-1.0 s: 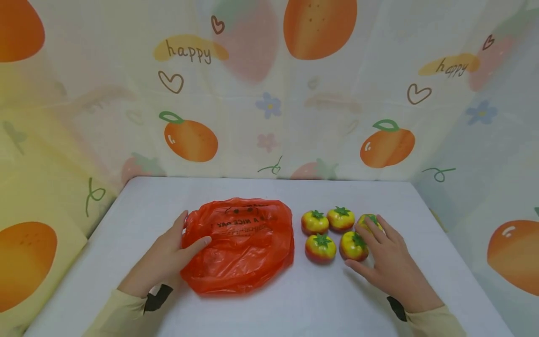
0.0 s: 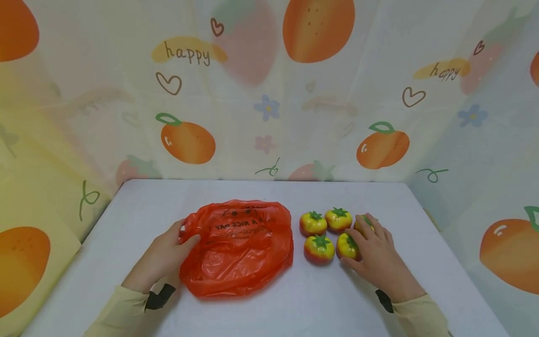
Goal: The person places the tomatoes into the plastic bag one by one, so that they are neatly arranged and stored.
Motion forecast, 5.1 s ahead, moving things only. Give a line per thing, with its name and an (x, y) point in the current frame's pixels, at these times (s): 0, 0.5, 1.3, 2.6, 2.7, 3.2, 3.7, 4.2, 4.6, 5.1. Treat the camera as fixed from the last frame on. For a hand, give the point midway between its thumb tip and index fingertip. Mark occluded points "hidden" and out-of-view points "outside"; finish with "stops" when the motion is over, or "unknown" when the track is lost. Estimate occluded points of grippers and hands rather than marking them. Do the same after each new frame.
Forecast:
yellow-red tomato: (349, 247) (349, 243) (338, 223) (216, 223) (215, 225) (218, 226) stops
right hand: (338, 245) (338, 242) (327, 225) (206, 224) (204, 226) (207, 228) (207, 228) (207, 229) (212, 226) (285, 233)

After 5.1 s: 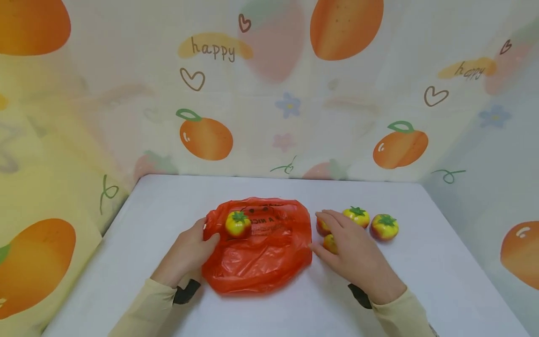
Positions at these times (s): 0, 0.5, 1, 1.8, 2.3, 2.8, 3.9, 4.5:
yellow-red tomato: (334, 245) (337, 247) (336, 247) (340, 225) (308, 206) (271, 208) (264, 218) (262, 221)
right hand: (306, 231) (329, 242) (328, 245) (333, 224) (303, 207) (265, 210) (257, 217) (256, 220)

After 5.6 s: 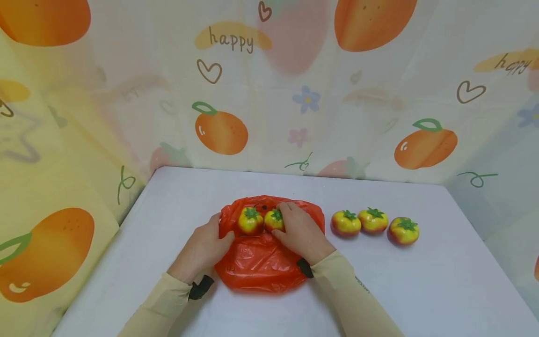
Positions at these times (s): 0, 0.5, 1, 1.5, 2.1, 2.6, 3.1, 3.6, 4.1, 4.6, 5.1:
yellow-red tomato: (403, 231) (403, 231) (403, 231) (403, 231) (404, 229) (403, 229) (405, 228) (408, 225) (402, 220) (360, 210) (301, 220)
right hand: (269, 221) (276, 212) (349, 215) (384, 216) (390, 221) (389, 224) (392, 223) (394, 219) (386, 214) (347, 205) (286, 215)

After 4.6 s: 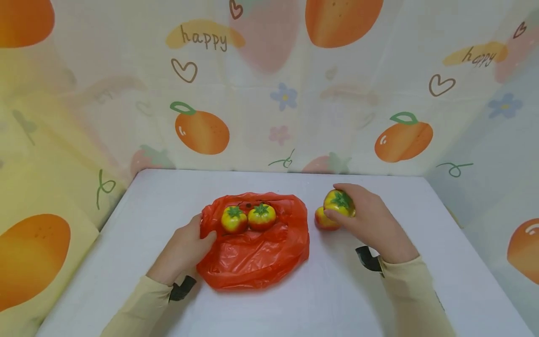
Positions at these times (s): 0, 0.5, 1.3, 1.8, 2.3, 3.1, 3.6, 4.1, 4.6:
yellow-red tomato: (339, 204) (280, 217) (234, 247) (229, 252) stops
right hand: (325, 200) (265, 213) (219, 245) (215, 251) (214, 253) (215, 253) (217, 252) (271, 222) (334, 203)

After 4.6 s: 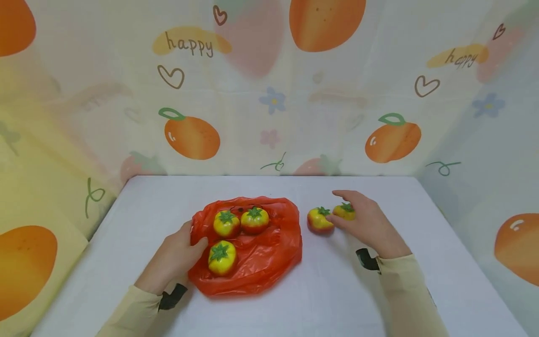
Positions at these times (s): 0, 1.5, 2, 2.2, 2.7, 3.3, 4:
yellow-red tomato: (345, 214) (348, 214) (353, 208) (351, 207) (335, 208) (297, 214) (250, 239)
right hand: (325, 205) (336, 211) (341, 206) (339, 204) (325, 206) (288, 212) (240, 241)

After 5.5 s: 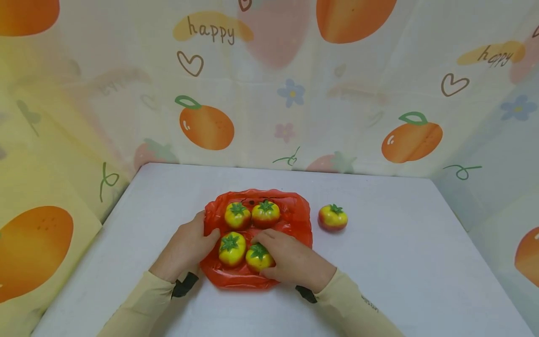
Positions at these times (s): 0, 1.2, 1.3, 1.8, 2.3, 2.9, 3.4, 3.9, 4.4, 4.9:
yellow-red tomato: (333, 218) (333, 218) (333, 218) (333, 218) (332, 217) (331, 216) (331, 211) (300, 196) (271, 217) (283, 224)
right hand: (250, 257) (314, 201) (320, 201) (320, 207) (317, 210) (316, 211) (314, 205) (283, 194) (256, 216) (268, 224)

